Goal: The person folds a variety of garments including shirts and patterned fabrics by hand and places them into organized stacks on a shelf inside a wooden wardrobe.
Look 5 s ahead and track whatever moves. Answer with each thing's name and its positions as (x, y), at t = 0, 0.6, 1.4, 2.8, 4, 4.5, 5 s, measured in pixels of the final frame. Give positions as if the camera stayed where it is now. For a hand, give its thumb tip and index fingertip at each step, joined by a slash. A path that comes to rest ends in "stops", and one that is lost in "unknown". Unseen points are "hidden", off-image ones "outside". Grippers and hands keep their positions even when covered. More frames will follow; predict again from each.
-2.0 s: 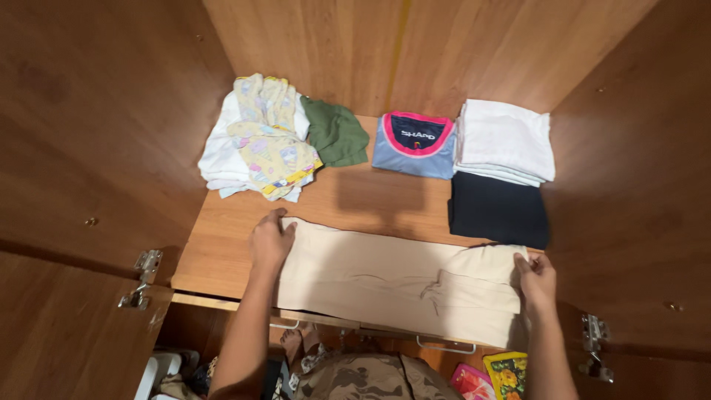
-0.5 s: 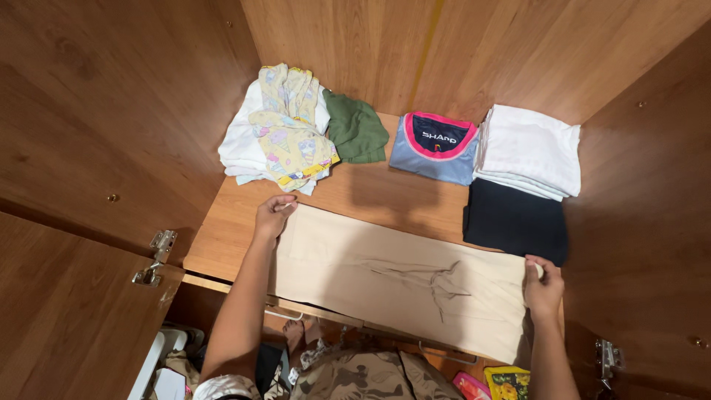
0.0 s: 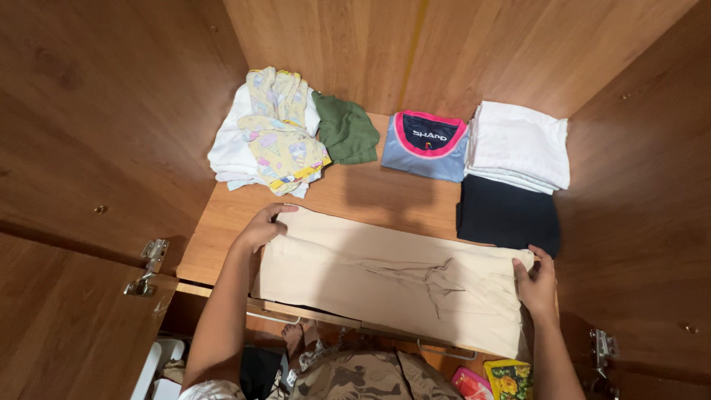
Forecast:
beige shirt: (391, 278) (384, 273) (371, 267) (374, 269) (313, 253) stops
left hand: (284, 232)/(295, 210) (270, 229)/(270, 202) (435, 273)/(439, 258) (330, 254)/(326, 229) (281, 266)/(294, 234) (256, 267)/(265, 234) (276, 272)/(263, 269)
right hand: (519, 262)/(532, 250) (505, 266)/(520, 258) (498, 316)/(499, 304) (480, 281)/(505, 279) (380, 252)/(386, 233) (359, 266)/(366, 235) (344, 269)/(347, 240)

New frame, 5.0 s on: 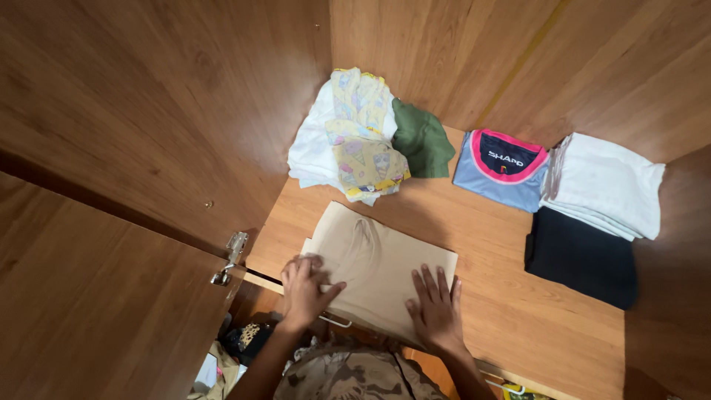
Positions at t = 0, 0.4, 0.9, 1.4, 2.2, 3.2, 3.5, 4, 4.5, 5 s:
beige shirt: (378, 274) (376, 279) (380, 275) (397, 283) (364, 259) (382, 256) (438, 274) (438, 284) (447, 279) (466, 275)
left hand: (345, 286)/(331, 280) (378, 267)/(381, 244) (349, 312)/(345, 268) (345, 322)/(359, 311) (339, 247)/(347, 248) (395, 275)/(395, 240) (431, 242)/(436, 230) (425, 237)/(415, 226) (412, 222)/(401, 223) (421, 223)/(418, 225)
right hand: (411, 299)/(419, 270) (415, 289)/(432, 265) (431, 295)/(445, 287) (452, 304)/(472, 281) (338, 276)/(344, 248) (412, 262)/(421, 239) (463, 311)/(477, 305) (480, 273)/(490, 271) (492, 266)/(501, 260) (503, 264)/(505, 264)

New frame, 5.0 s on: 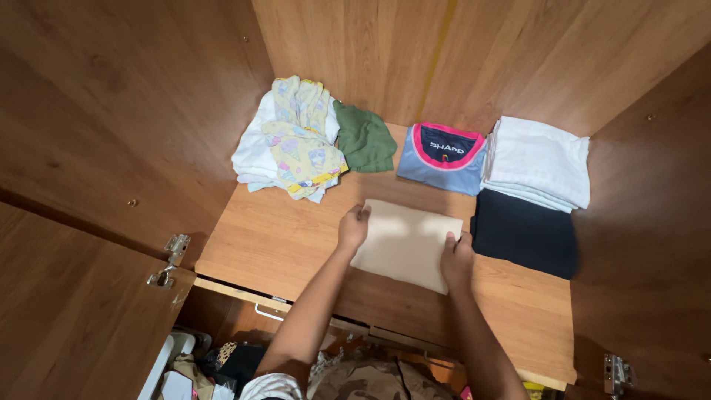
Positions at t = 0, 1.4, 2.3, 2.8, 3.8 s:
beige shirt: (407, 244) (471, 223) (520, 229) (530, 224) (526, 223)
left hand: (368, 206)/(368, 209) (436, 198)/(434, 187) (489, 228)/(494, 206) (502, 221)/(506, 192) (364, 193)/(361, 187)
right hand: (449, 233)/(453, 234) (515, 228)/(521, 221) (569, 226)/(577, 221) (581, 226)/(584, 208) (418, 200)/(420, 190)

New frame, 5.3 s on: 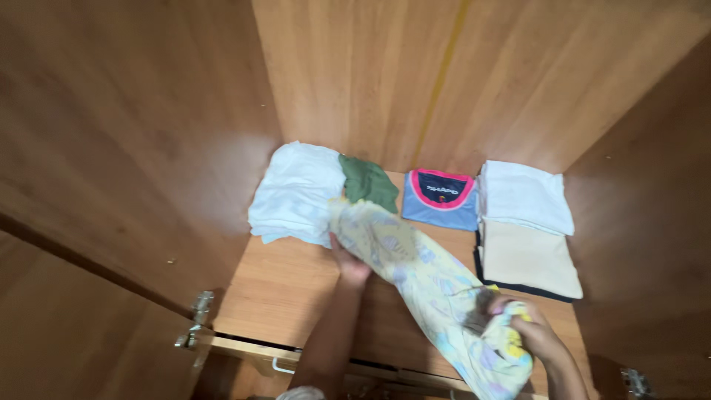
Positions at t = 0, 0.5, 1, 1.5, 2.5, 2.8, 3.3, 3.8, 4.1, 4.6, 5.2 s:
yellow patterned shirt: (435, 287) (418, 293) (421, 306) (420, 305) (409, 333) (405, 326) (391, 331) (400, 348) (409, 368) (420, 329) (420, 332)
left hand: (333, 231)/(351, 215) (294, 273)/(303, 265) (315, 293)/(316, 271) (420, 321)/(429, 301) (328, 271)/(320, 265) (327, 268)/(316, 264) (322, 268)/(317, 264) (288, 285)/(281, 280) (267, 295)/(265, 291) (327, 250)/(322, 246) (371, 276)/(364, 254)
right hand: (514, 324)/(497, 314) (521, 326)/(534, 325) (542, 342)/(558, 332) (524, 356)/(518, 346) (526, 340)/(531, 338) (520, 353)/(520, 344) (485, 328)/(495, 319) (564, 364)/(563, 355) (636, 399)/outside (539, 298)/(543, 298) (511, 313)/(518, 296)

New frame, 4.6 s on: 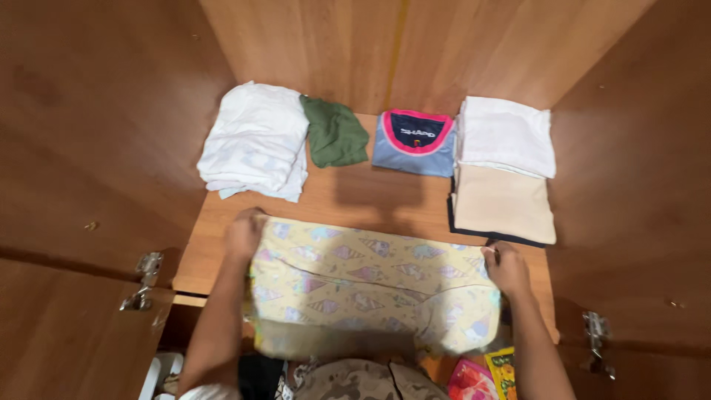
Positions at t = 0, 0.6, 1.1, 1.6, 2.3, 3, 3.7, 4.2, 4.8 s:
yellow patterned shirt: (375, 284) (372, 288) (378, 285) (376, 292) (379, 286) (381, 273) (381, 272) (379, 269) (377, 275)
left hand: (263, 216)/(259, 212) (314, 239)/(306, 216) (247, 340)/(232, 327) (254, 347)/(254, 342) (244, 269)/(251, 262) (398, 285)/(403, 276) (456, 289)/(465, 288) (454, 292)/(453, 289) (462, 306)/(468, 278)
right hand: (486, 249)/(491, 248) (456, 265)/(465, 248) (452, 372)/(481, 353) (444, 397)/(446, 387) (504, 289)/(512, 279) (501, 304)/(518, 299) (513, 283)/(521, 288) (504, 309)/(517, 303) (489, 289)/(507, 282)

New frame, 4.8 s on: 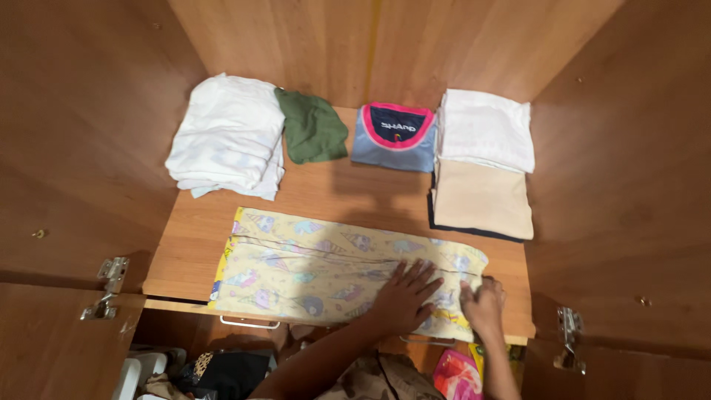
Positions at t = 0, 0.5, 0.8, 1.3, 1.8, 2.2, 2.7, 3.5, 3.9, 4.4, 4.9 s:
yellow patterned shirt: (350, 273) (362, 276) (357, 272) (362, 280) (363, 277) (368, 274) (323, 271) (290, 263) (276, 260) (274, 274) (306, 271)
left hand: (434, 306)/(440, 277) (370, 263)/(371, 257) (270, 262)/(265, 251) (256, 243)/(250, 242) (268, 234)/(258, 233) (247, 213)/(221, 209) (270, 238)/(291, 228) (241, 268)/(247, 237) (225, 277)/(237, 245) (291, 290)/(281, 258) (274, 251)/(300, 243)
right hand: (463, 284)/(480, 277) (482, 283)/(499, 269) (461, 278)/(465, 269) (483, 282)/(484, 277) (474, 273)/(478, 266) (472, 277)/(490, 280) (402, 258)/(411, 233) (320, 267)/(332, 240) (300, 274)/(310, 244) (339, 271)/(350, 266) (331, 258)/(340, 248)

